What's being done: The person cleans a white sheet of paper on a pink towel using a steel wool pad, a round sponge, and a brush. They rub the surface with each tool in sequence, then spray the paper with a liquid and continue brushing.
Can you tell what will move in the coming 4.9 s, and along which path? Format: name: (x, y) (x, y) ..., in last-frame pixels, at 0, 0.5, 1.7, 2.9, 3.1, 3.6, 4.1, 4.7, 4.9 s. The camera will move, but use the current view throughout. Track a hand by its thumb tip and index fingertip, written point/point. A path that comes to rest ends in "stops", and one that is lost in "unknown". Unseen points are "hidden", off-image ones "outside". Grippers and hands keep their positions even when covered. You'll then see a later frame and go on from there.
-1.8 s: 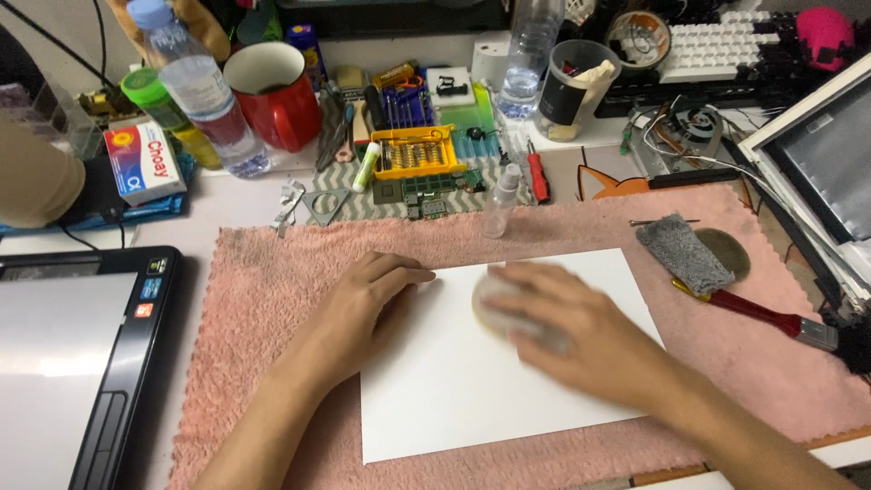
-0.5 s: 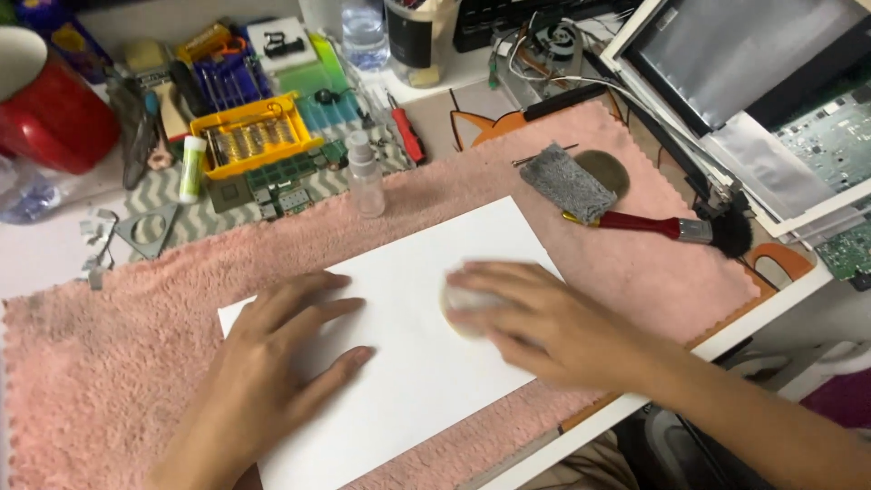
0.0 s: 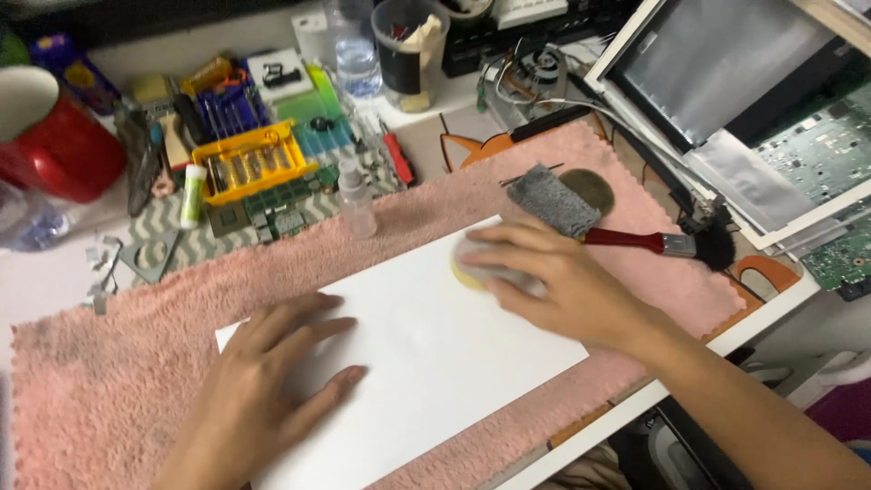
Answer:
round sponge: (490, 264) (564, 385) (248, 349) (314, 351) (511, 266) (246, 430) (575, 273) (426, 393) (597, 318)
left hand: (359, 374)/(356, 325) (361, 376)/(353, 329) (279, 412)/(220, 275) (281, 429)/(255, 318) (284, 432)/(260, 320) (246, 352)/(237, 320) (249, 359)/(239, 325) (232, 357)/(224, 327) (236, 361)/(215, 320)
right hand: (492, 282)/(461, 259) (574, 419)/(534, 402) (270, 373)/(218, 365) (354, 387)/(285, 386) (508, 301)/(469, 275) (271, 474)/(222, 466) (566, 307)/(551, 283) (436, 421)/(416, 421) (597, 348)/(571, 335)

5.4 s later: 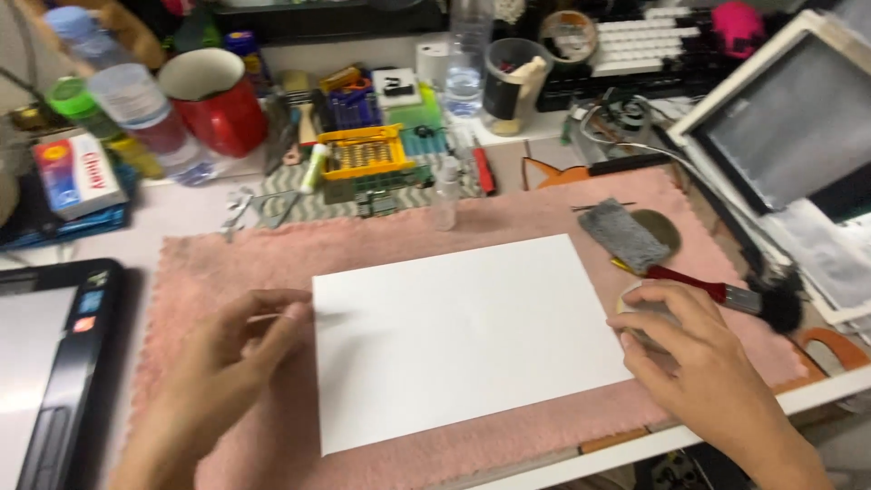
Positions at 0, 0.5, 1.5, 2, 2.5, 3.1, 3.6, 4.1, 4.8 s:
white sheet of paper: (463, 335) (464, 336) (486, 327) (445, 341) (421, 350) (401, 306) (448, 310) (446, 331) (444, 331)
left hand: (302, 314)/(317, 306) (328, 339)/(322, 290) (299, 331)/(309, 320) (269, 380)/(292, 318) (305, 363)/(300, 335) (239, 339)/(243, 331) (262, 354)/(276, 352) (282, 359)/(310, 360) (328, 402)/(313, 318)
right hand: (629, 342)/(613, 333) (610, 284)/(601, 266) (645, 285)/(654, 248) (232, 402)/(244, 308) (505, 298)/(506, 241) (587, 272)/(579, 240) (630, 289)/(625, 283) (583, 255)/(565, 236) (351, 364)/(334, 340)

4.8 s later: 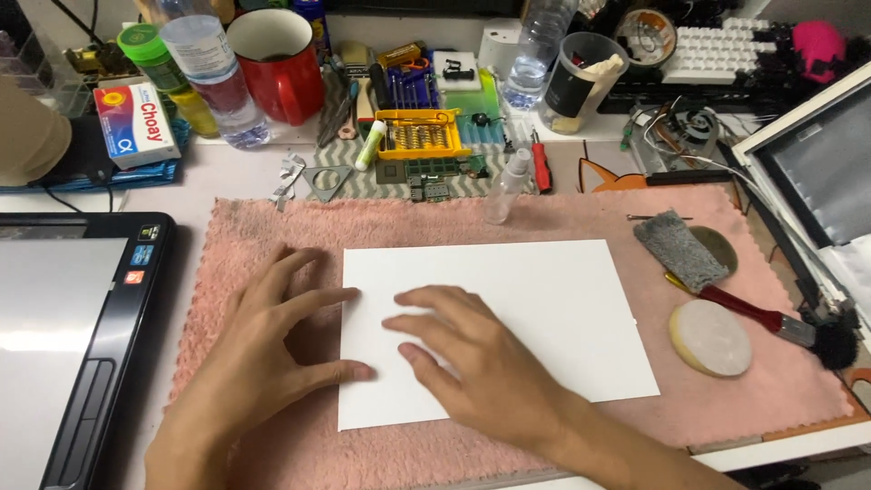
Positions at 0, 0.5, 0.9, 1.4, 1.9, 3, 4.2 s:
white sheet of paper: (493, 329) (493, 329) (498, 330) (502, 332) (495, 337) (471, 315) (455, 311)
left hand: (366, 383)/(358, 297) (380, 324)/(338, 276) (385, 330)/(388, 285) (374, 334)/(383, 290) (371, 330)/(383, 294) (343, 318)/(356, 280) (337, 320)/(350, 286)
right hand: (402, 349)/(386, 323) (611, 318)/(599, 293) (591, 323)/(576, 296) (375, 370)/(378, 278) (544, 315)/(547, 258) (777, 198)/(670, 180) (680, 70)/(664, 76)

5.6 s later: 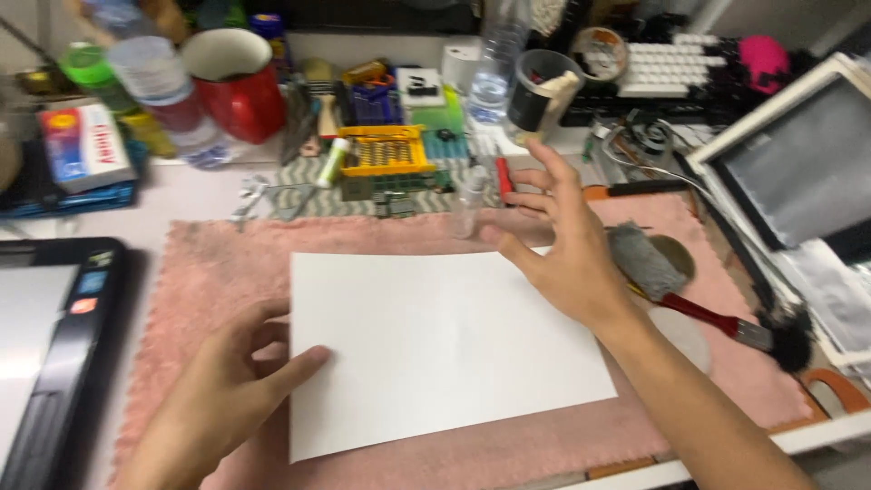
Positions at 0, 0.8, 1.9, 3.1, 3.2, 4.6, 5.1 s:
small clear spray bottle: (470, 203) (398, 292) (554, 278) (559, 399) (547, 396) (634, 298) (628, 306)
left hand: (323, 353)/(317, 310) (231, 293)/(227, 267) (220, 291)/(226, 273) (221, 294)/(225, 278) (218, 293)/(224, 277) (215, 286)/(213, 273) (218, 290)/(214, 276)
right hand: (490, 234)/(530, 144) (354, 292)/(328, 277) (523, 267)/(497, 248) (517, 381)/(498, 377) (505, 375)/(485, 371) (671, 252)/(623, 246) (670, 268)/(625, 257)

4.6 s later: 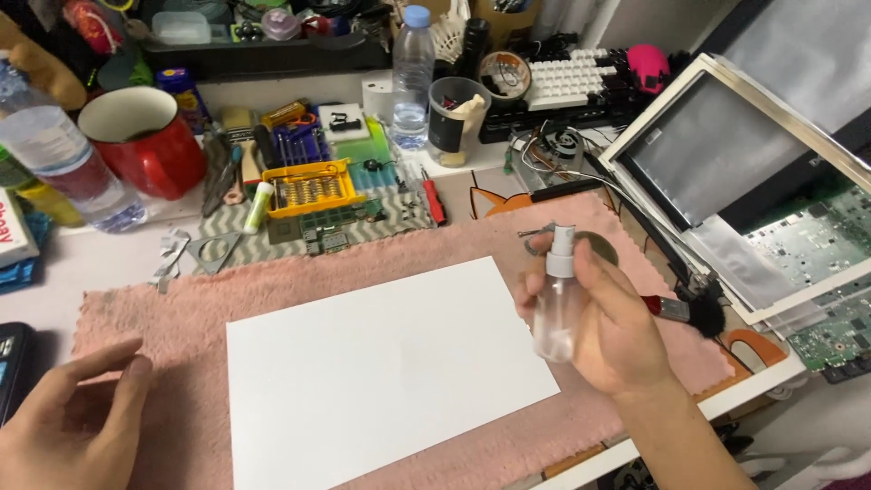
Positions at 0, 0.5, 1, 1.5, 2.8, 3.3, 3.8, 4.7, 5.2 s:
small clear spray bottle: (557, 295) (554, 303) (547, 301) (552, 294) (489, 186) stops
red-handled brush: (660, 308) (660, 308) (660, 308) (660, 308) (660, 308) (667, 308) (586, 287) (337, 277) (510, 228)
left hand: (137, 354)/(133, 340) (141, 358)/(136, 343) (141, 360)/(137, 344) (141, 359)/(133, 348) (226, 407)/(216, 360) (209, 388)/(194, 426) (260, 415)/(213, 431) (260, 421)/(210, 356) (263, 416)/(210, 353)
right hand: (577, 248)/(537, 248) (581, 263)/(541, 259) (547, 283)/(555, 262) (559, 287)/(570, 258) (570, 196)/(565, 185) (705, 324)/(678, 319) (578, 271)/(572, 251) (309, 294)/(332, 315) (494, 232)/(520, 262)

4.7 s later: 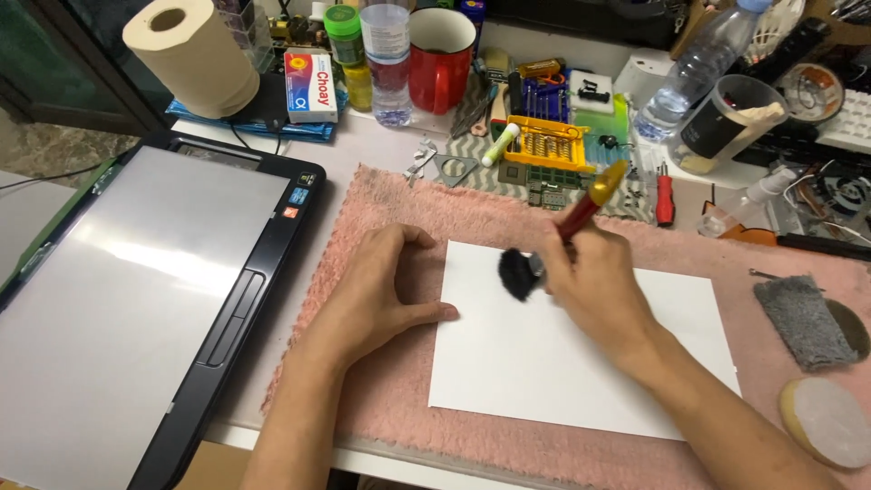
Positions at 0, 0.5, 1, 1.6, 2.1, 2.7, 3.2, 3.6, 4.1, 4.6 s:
red-handled brush: (565, 231) (785, 263) (648, 245) (740, 295) (862, 304) (652, 320) (870, 341) (604, 358) (706, 404) outside
left hand: (449, 320)/(431, 250) (454, 317)/(430, 248) (430, 270)/(437, 265) (429, 273)/(434, 272) (428, 272)/(435, 272) (432, 275)/(435, 267) (434, 276)/(436, 273) (435, 276)/(434, 271) (439, 296)/(433, 275) (466, 344)/(459, 284)
right hand: (532, 236)/(535, 263) (735, 256)/(745, 299) (540, 237)/(523, 243) (633, 292)/(622, 314) (665, 277)/(650, 282) (563, 306)/(554, 321) (752, 327)/(735, 332) (517, 325)/(497, 335) (610, 367)/(600, 382) outside/(870, 320)

